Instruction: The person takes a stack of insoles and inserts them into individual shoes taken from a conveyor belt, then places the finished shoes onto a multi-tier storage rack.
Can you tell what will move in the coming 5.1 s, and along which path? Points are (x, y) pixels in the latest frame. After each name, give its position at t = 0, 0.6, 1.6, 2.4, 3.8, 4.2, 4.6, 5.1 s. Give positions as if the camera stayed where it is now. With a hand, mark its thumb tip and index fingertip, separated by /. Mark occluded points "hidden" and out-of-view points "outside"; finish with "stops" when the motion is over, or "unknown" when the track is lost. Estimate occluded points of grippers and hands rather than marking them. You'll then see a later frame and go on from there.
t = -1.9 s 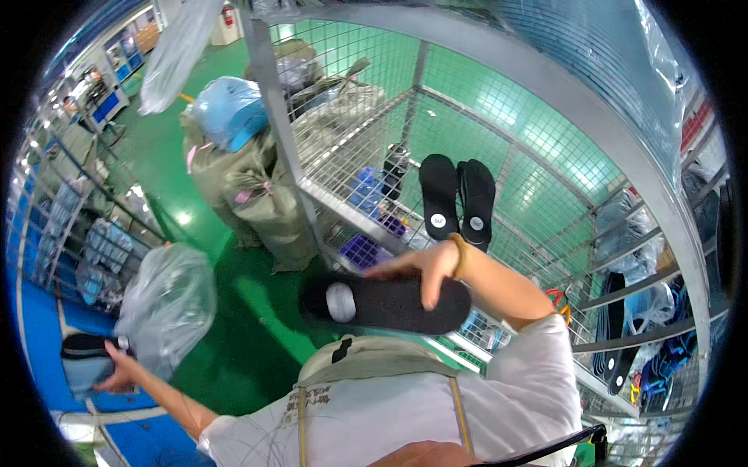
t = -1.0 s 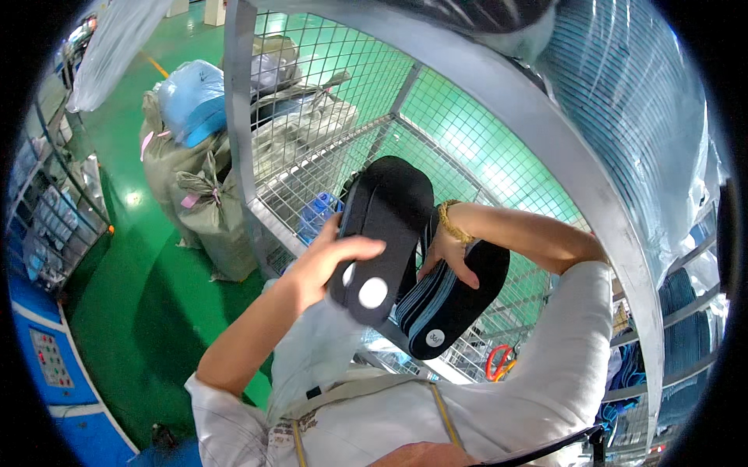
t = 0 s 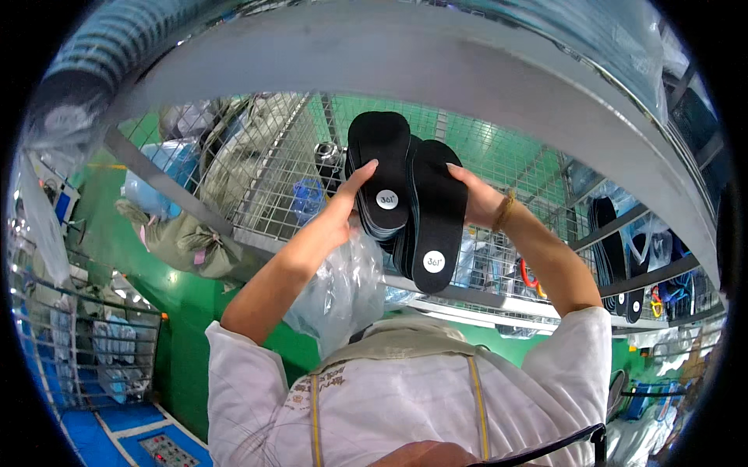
stack of black insoles: (380, 173) (389, 182) (585, 452) outside hidden hidden hidden hidden
stack of black insoles: (436, 216) (446, 217) outside outside hidden hidden hidden hidden
clear plastic bag: (337, 286) (334, 300) (556, 399) (609, 450) outside outside outside outside
left hand: (375, 164)/(375, 186) (385, 170)/(364, 179) (561, 465)/(572, 430) outside unknown
right hand: (452, 162)/(428, 177) (455, 164)/(422, 173) outside outside outside outside outside outside

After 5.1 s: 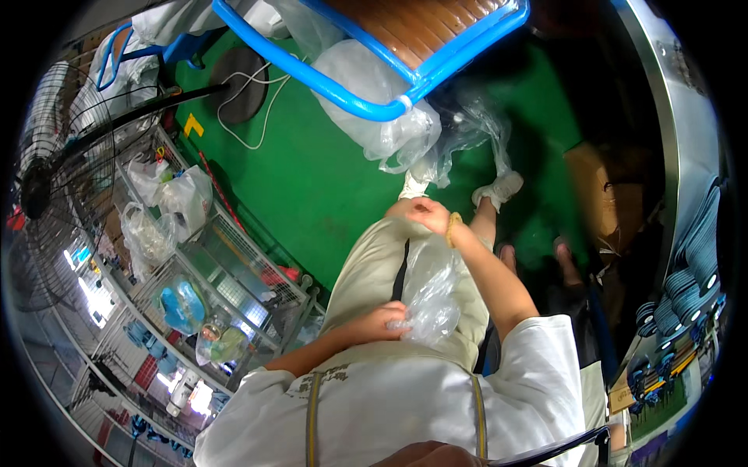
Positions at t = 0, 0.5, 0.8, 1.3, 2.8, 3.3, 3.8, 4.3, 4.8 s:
clear plastic bag: (429, 294) (388, 180) (416, 161) (396, 134) hidden hidden hidden hidden hidden
translucent bag of plastic waste: (376, 107) (387, 113) (408, 131) (422, 119) hidden hidden hidden hidden hidden
left hand: (407, 333)/(406, 327) (348, 171)/(350, 148) (431, 169)/(438, 167) (430, 189)/(439, 186) unknown
right hand: (405, 214)/(413, 200) (450, 168)/(450, 167) (481, 195)/(479, 191) (441, 243)/(428, 232) (681, 257)/(694, 269) (680, 281)/(692, 283) (706, 312)/(706, 297) unknown

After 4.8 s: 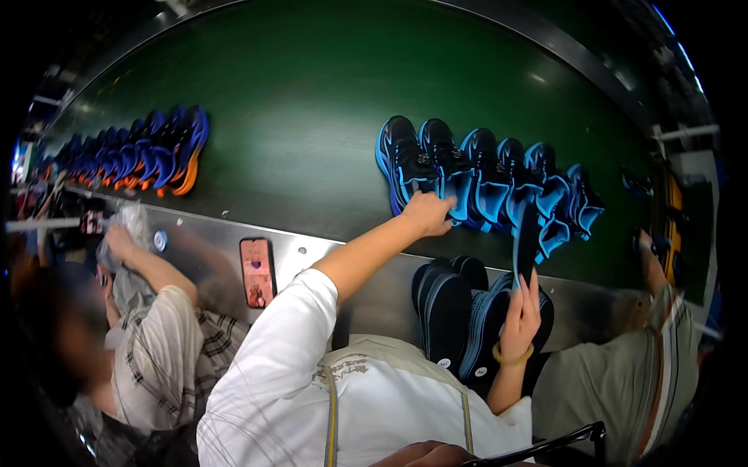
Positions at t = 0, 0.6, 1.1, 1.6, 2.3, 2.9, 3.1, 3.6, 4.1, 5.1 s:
black and blue sneaker: (403, 163) (410, 184) (408, 180) (407, 183) (409, 181) (405, 190) (375, 170) (370, 153) stops
black and blue sneaker: (445, 169) (445, 169) (445, 169) (445, 169) (445, 169) (445, 169) (445, 169) (445, 169) (445, 194) (438, 188)
black insole with size sticker: (525, 245) (429, 205) (419, 196) (420, 194) (418, 199) (411, 202) (375, 168) (358, 170) stops
black insole with size sticker: hidden hidden hidden hidden hidden hidden hidden (535, 327) (459, 194) (446, 196)
left hand: (443, 225)/(446, 206) (412, 149)/(402, 147) (417, 157)/(410, 161) (419, 159)/(410, 171) (417, 162)/(414, 147) (396, 184)/(398, 174) (363, 136)/(360, 128) (456, 177)/(456, 144) (455, 162)/(439, 167) (449, 164)/(435, 173)
right hand: (516, 293)/(518, 278) (442, 230)/(445, 234) (413, 210)/(426, 203) (418, 204)/(418, 203) (415, 227)/(424, 219) (423, 258)/(421, 242) (427, 278)/(433, 254) (517, 355)/(529, 349) (455, 208)/(456, 208) (443, 210)/(445, 206)

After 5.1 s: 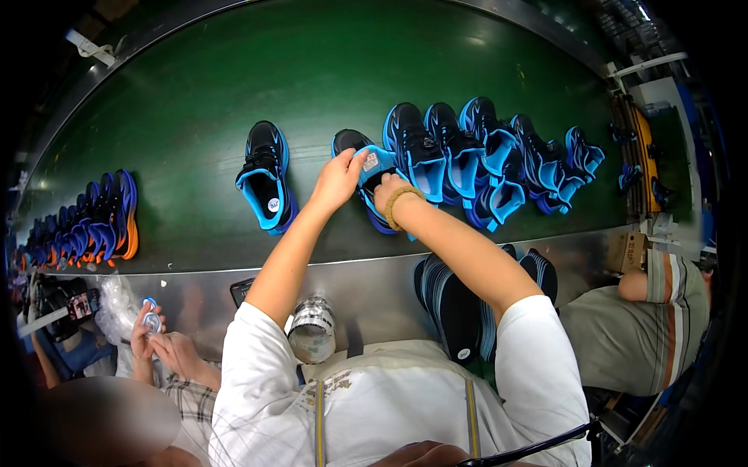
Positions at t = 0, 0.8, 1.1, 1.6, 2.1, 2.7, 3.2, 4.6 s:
black and blue sneaker: (365, 180) (370, 177) (367, 174) (374, 172) (358, 180) (347, 179) stops
black and blue sneaker: (415, 152) (415, 152) (415, 152) (415, 152) (415, 152) (415, 152) (417, 180) (410, 186)
black insole with size sticker: (374, 187) hidden hidden (380, 187) (367, 192) (350, 195) stops
black insole with size sticker: hidden hidden hidden hidden hidden (482, 299) (450, 194) hidden
left hand: (365, 153)/(356, 166) (380, 166)/(367, 152) (385, 170)/(374, 154) (370, 157)/(358, 136) (334, 173)/(332, 164) (360, 127)/(352, 134) (423, 136)/(402, 149) (417, 160)/(403, 163)
right hand: (380, 199)/(382, 193) (364, 193)/(363, 184) (374, 195)/(376, 189) (379, 224)/(385, 213) (390, 250)/(382, 230) (470, 338)/(490, 309) (469, 226)/(473, 225) (416, 208)/(414, 200)

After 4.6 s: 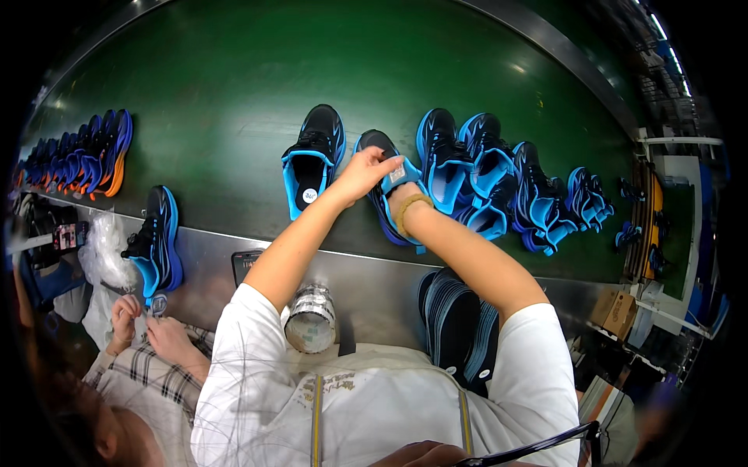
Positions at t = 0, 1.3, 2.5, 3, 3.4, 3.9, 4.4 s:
black and blue sneaker: (443, 158) (443, 158) (439, 179) (444, 188) (448, 193) (442, 191) (439, 192)
black and blue sneaker: (489, 214) (499, 207) (516, 199) stops
black insole with size sticker: hidden (459, 328) (484, 213) (464, 312) (476, 317) stops
black insole with size sticker: hidden hidden hidden hidden (558, 314) (450, 195) (447, 203)
left hand: (401, 160)/(387, 161) (376, 168)/(369, 170) (463, 176)/(447, 150) (454, 162)/(430, 149) (457, 170)/(437, 161) (456, 170)/(436, 178) (456, 173)/(435, 183)
right hand: (393, 211)/(394, 202) (493, 240)/(483, 229) (513, 264)/(518, 259) (484, 358)/(494, 348) (536, 339)/(545, 331) (448, 212)/(447, 210) (451, 224)/(450, 221)

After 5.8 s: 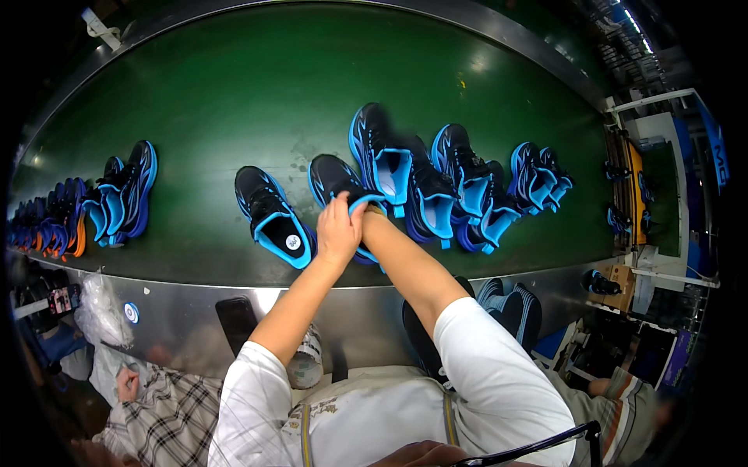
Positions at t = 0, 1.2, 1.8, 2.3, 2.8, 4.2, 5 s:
black and blue sneaker: (381, 158) (381, 158) (374, 153) (400, 205) (394, 203) (410, 215) (409, 220)
black and blue sneaker: (429, 196) (429, 196) (417, 178) (475, 199) (464, 198) stops
black and blue sneaker: (460, 169) (460, 169) (456, 161) (501, 175) (494, 181) stops
black and blue sneaker: (491, 212) (491, 212) (491, 212) (533, 226) (521, 225) stops
black insole with size sticker: (421, 327) (421, 327) (421, 327) (421, 327) (446, 317) (412, 222) (410, 236)
left hand: (361, 205)/(346, 194) (291, 169)/(287, 178) (381, 205)/(380, 191) (393, 233)/(399, 220) (402, 178)/(387, 169) (422, 188)/(410, 205) (413, 192)/(393, 195)
right hand: (328, 216)/(334, 204) (413, 259)/(429, 221) (414, 230)/(427, 206) (484, 240)/(496, 219) (445, 360)/(465, 342) (414, 238)/(413, 234) (419, 267)/(426, 258)

